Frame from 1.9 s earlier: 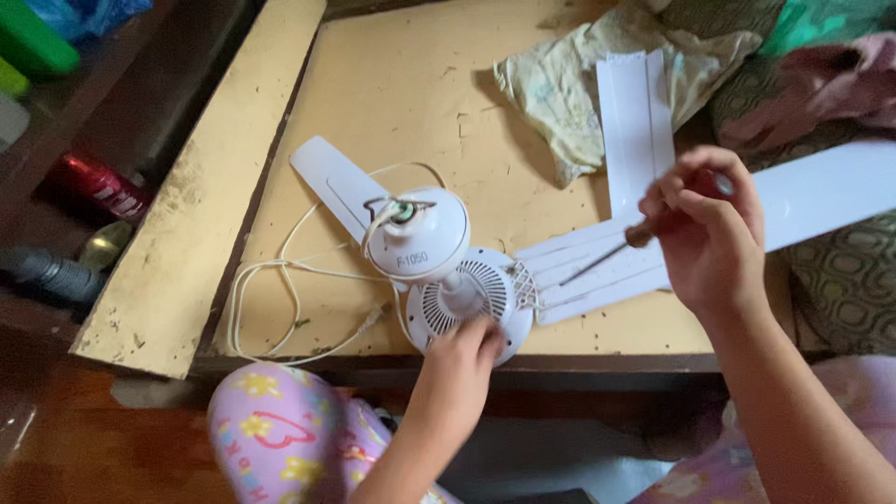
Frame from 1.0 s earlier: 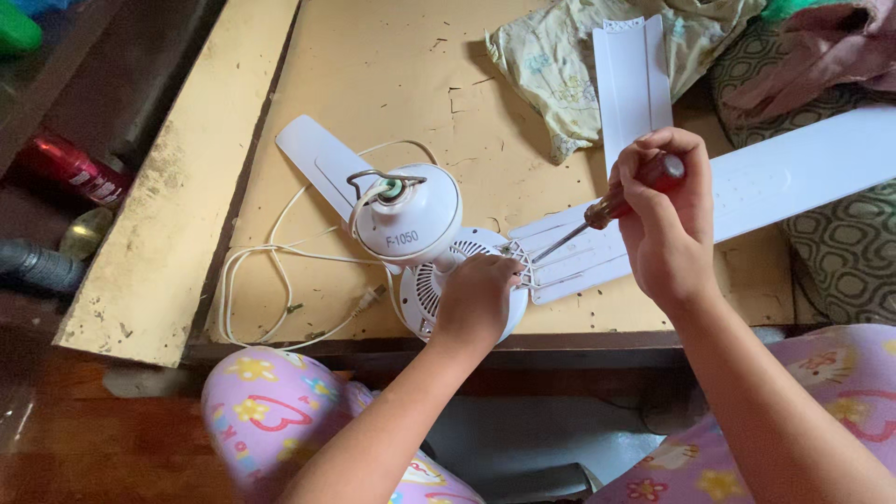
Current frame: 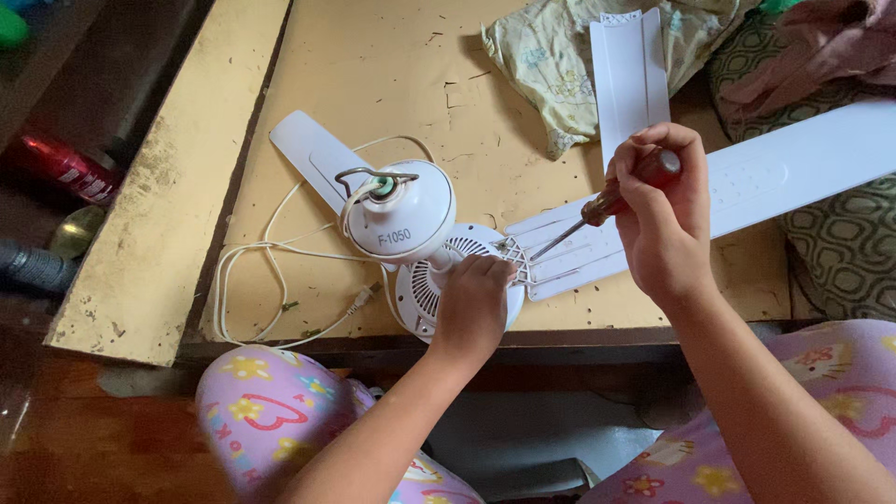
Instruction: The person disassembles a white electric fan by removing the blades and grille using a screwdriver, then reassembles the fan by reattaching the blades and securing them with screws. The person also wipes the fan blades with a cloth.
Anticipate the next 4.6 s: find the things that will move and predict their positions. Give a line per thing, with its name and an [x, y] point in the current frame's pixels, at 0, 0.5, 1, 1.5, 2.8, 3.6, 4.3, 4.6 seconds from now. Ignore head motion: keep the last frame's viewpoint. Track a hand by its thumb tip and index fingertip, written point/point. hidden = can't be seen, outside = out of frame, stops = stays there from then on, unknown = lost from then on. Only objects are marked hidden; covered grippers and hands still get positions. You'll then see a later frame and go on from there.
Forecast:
white electric ceiling fan: [440, 259] [442, 257] [445, 271] [440, 275] stops
red-handled screwdriver: [599, 209] [595, 208] [569, 216] [517, 227] [516, 229] [512, 223] [503, 232] [497, 235]
left hand: [504, 279]/[510, 271] [507, 283]/[515, 273] [418, 262]/[388, 243] [456, 277]/[452, 257] stops
right hand: [622, 179]/[642, 149] [617, 170]/[636, 142] [602, 175]/[609, 150] [526, 181]/[531, 162] [525, 180]/[532, 168] [494, 191]/[513, 150] [490, 195]/[502, 166] [488, 210]/[485, 183]

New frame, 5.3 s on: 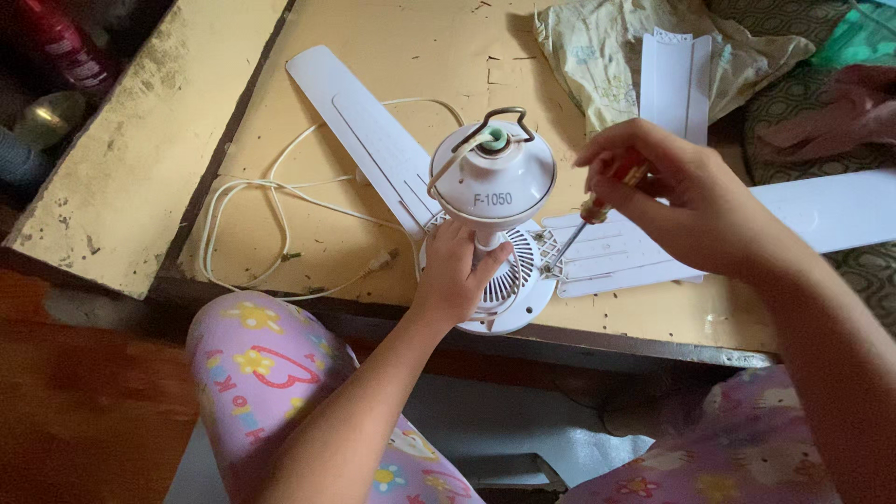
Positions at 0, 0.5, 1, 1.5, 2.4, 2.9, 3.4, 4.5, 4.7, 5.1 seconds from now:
left hand: [510, 247]/[499, 231] [508, 247]/[500, 230] [509, 249]/[500, 230] [508, 248]/[499, 232] [510, 248]/[500, 228] [510, 246]/[502, 228] [505, 244]/[477, 220] [573, 247]/[562, 237] [575, 251]/[573, 234] [574, 249]/[567, 242]
right hand: [598, 191]/[583, 158] [602, 186]/[613, 142] [594, 184]/[602, 136] [604, 209]/[611, 165] [602, 203]/[622, 144] [596, 217]/[595, 157] [576, 201]/[598, 178] [578, 214]/[625, 137] [586, 207]/[592, 167] [595, 215]/[582, 175]

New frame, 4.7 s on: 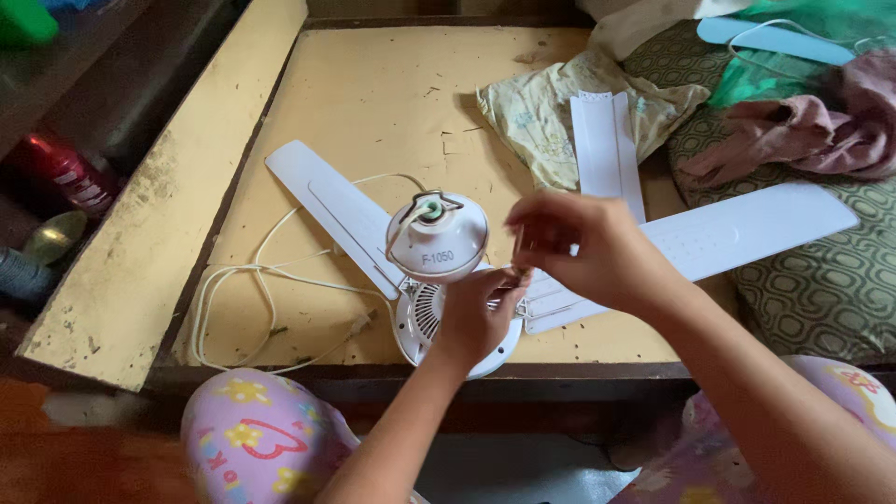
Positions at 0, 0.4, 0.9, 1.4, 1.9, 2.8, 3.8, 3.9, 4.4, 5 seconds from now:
red-handled screwdriver: [524, 260] [523, 264] [527, 271] [523, 260] [519, 259] [535, 263] [528, 267] [529, 262] [522, 359] hidden
left hand: [526, 293]/[521, 278] [526, 291]/[518, 285] [522, 288]/[532, 287] [519, 288]/[522, 279] [471, 304]/[446, 287] [472, 282]/[473, 288] [471, 276]/[472, 280] [472, 278]/[471, 279] [476, 282]/[481, 282] [464, 297]/[419, 282]
right hand: [512, 258]/[512, 224] [522, 263]/[506, 231] [524, 286]/[494, 230] [523, 283]/[506, 216] [520, 270]/[517, 243] [541, 293]/[542, 275] [523, 205]/[521, 238] [559, 167]/[527, 248] [600, 233]/[529, 294] [579, 346]/[570, 343]

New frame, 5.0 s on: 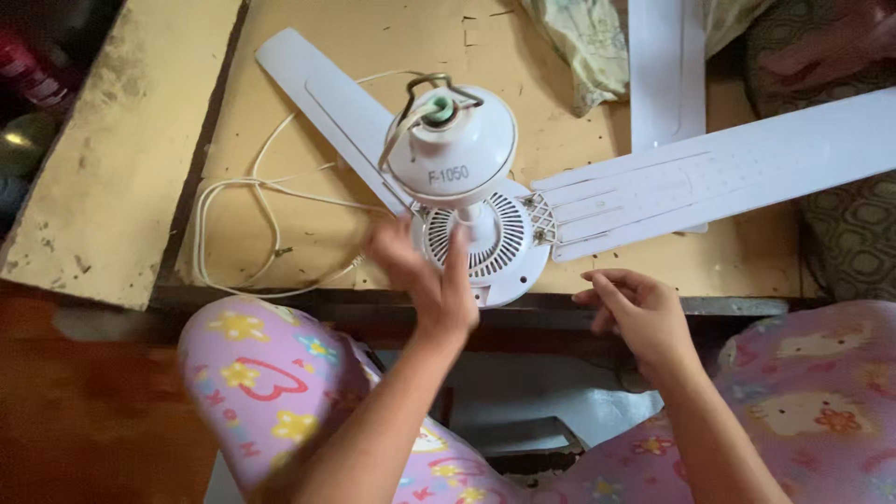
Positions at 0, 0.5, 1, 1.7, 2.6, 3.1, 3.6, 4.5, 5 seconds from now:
white electric ceiling fan: [472, 221] [472, 221] [472, 221] [472, 221] [472, 221] [472, 221] [457, 208] [463, 215] [459, 224]
red-handled screwdriver: hidden hidden hidden hidden hidden [616, 206] [600, 146] [559, 174] [540, 175]
left hand: [477, 234]/[424, 216] [637, 287]/[636, 220] [563, 275]/[598, 258] [494, 369]/[487, 351] [603, 376]/[630, 353] [625, 192]/[646, 107] [502, 228]/[523, 190] [519, 221]/[537, 190] [540, 227]/[550, 217]
right hand: [602, 287]/[592, 284] [692, 248]/[635, 196] [561, 324]/[560, 262] [548, 269]/[548, 259] [610, 227]/[592, 224] [636, 181]/[617, 156] [628, 100]/[626, 71] [571, 153]/[561, 106] [553, 165]/[517, 125]

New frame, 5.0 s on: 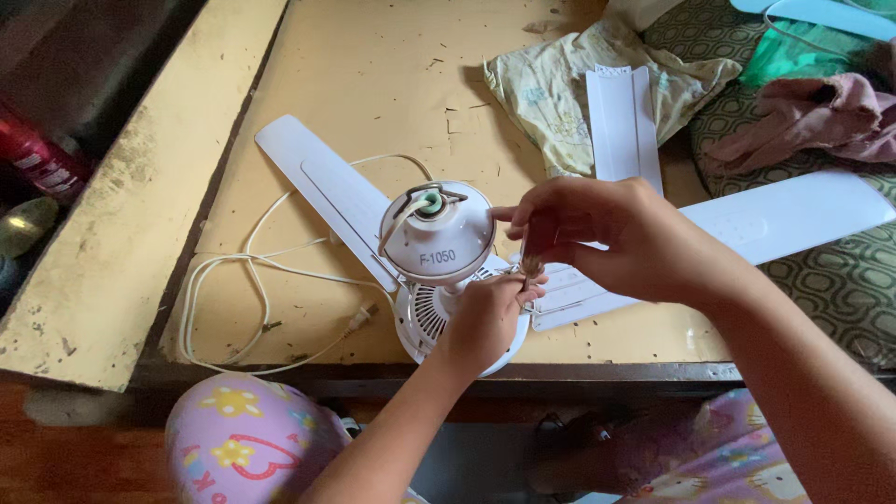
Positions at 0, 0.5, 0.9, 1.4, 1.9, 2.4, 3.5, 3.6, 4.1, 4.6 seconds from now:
white electric ceiling fan: [454, 291] [446, 284] [455, 279] [449, 291] [447, 293] [447, 286] [451, 290] [452, 288] [446, 277] [476, 269]
red-handled screwdriver: [533, 258] [539, 260] [550, 234] [506, 249] [495, 296] [519, 269] [536, 285] [541, 292] hidden hidden
left hand: [530, 295]/[539, 285] [528, 283]/[537, 277] [455, 297]/[417, 284] [473, 266]/[466, 246] [471, 266]/[467, 252] [474, 262]/[472, 245] [482, 263]/[480, 252] [483, 266]/[482, 251] [468, 248]/[472, 248] [492, 240]/[487, 214]
right hand: [545, 249]/[511, 214] [553, 266]/[533, 240] [538, 208]/[524, 200] [524, 187]/[510, 247] [531, 271]/[486, 295] [532, 249]/[559, 258] [543, 260]/[531, 297] [516, 276]/[544, 314] [525, 243]/[540, 283] [622, 263]/[639, 289]

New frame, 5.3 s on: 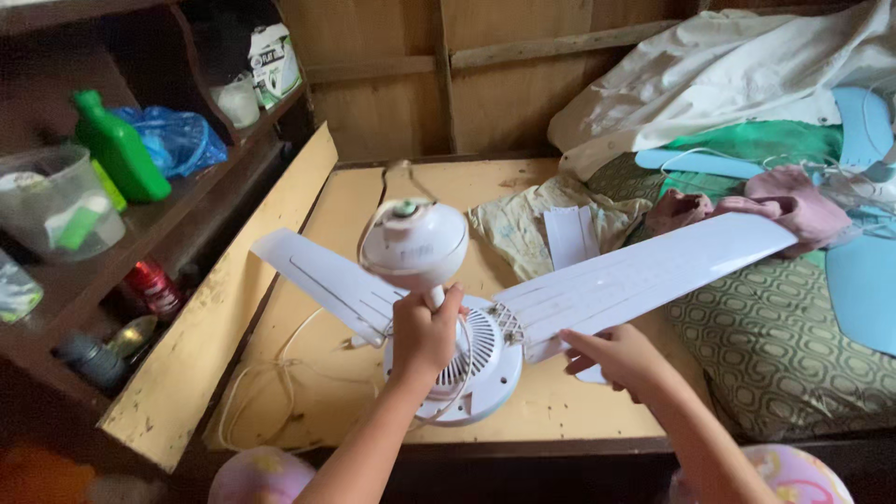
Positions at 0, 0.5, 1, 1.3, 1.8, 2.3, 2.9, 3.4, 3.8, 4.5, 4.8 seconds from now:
white electric ceiling fan: [442, 325] [457, 302] [523, 267] [507, 329] [437, 362] [428, 367] [436, 367] stops
left hand: [459, 287]/[462, 309] [465, 259]/[476, 290] [541, 219]/[527, 244] [524, 280]/[517, 266] [449, 317]/[441, 323] [441, 328]/[436, 328] [450, 326]/[445, 326] [429, 369]/[425, 343] [470, 428]/[465, 413] [646, 344]/[652, 300] [548, 311]/[527, 293]
right hand: [564, 334]/[570, 354] [585, 281]/[586, 293] [546, 239]/[548, 238] [496, 290]/[492, 280] [490, 345]/[492, 347] [499, 385]/[500, 382] [505, 377]/[509, 375] [518, 386]/[514, 360] [530, 363]/[524, 352] [601, 313]/[593, 297] [646, 299]/[622, 280]

